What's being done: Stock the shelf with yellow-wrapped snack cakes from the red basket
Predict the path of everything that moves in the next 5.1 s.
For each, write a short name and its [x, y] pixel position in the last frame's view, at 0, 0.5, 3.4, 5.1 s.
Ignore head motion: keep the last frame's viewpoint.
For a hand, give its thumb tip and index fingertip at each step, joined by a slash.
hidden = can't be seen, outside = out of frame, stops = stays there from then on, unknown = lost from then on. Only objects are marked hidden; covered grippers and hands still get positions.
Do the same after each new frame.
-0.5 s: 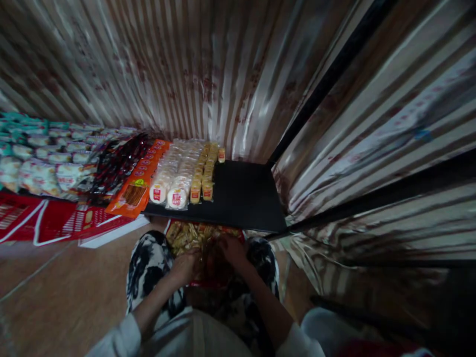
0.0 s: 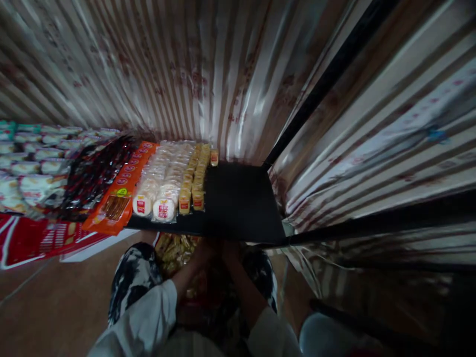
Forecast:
left hand: [215, 248]/[218, 243] [204, 248]/[206, 233] unknown
right hand: [223, 243]/[221, 242] [217, 247]/[211, 236] unknown

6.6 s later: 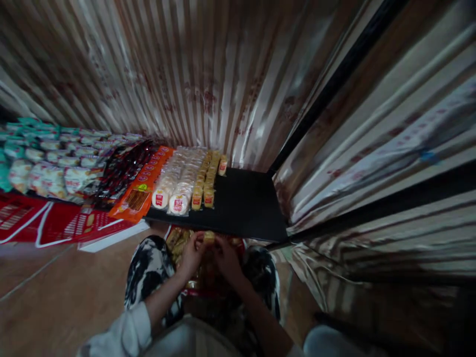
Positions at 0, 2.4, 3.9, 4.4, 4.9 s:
yellow-wrapped snack cake: [209, 238] [223, 170] stops
right hand: [213, 247]/[211, 237] [229, 185]/[231, 179] [213, 242]/[211, 241] [212, 238]/[213, 233] [215, 249]/[216, 240]

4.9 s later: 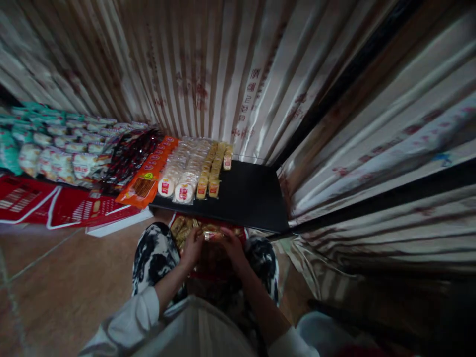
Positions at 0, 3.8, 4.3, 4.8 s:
yellow-wrapped snack cake: [212, 234] [226, 165] stops

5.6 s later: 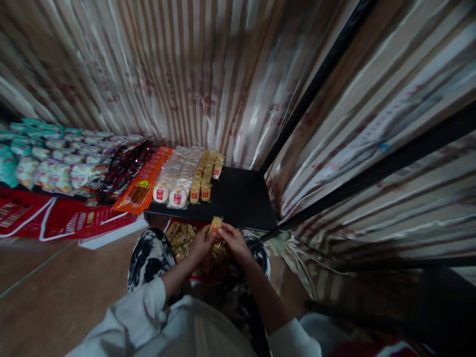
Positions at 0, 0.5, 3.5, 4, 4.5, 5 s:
yellow-wrapped snack cake: [216, 225] [222, 210] [215, 176] stops
left hand: [214, 232]/[214, 226] [219, 217]/[219, 210] [187, 234]/[188, 227] [184, 232]/[183, 224] [181, 230]/[179, 223] [183, 235]/[184, 222]
right hand: [219, 228]/[217, 225] [225, 213]/[225, 209] unknown

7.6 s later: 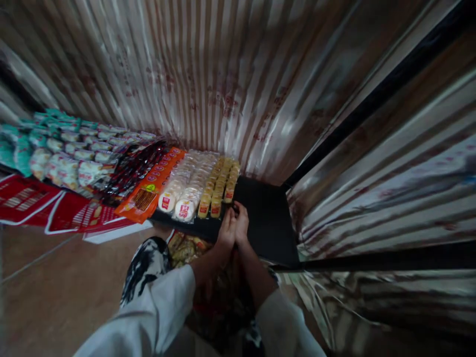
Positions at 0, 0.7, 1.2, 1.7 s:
left hand: [235, 219]/[235, 209] [181, 259]/[187, 251] stops
right hand: [233, 212]/[233, 204] [191, 255]/[185, 249] [193, 254]/[189, 247] unknown

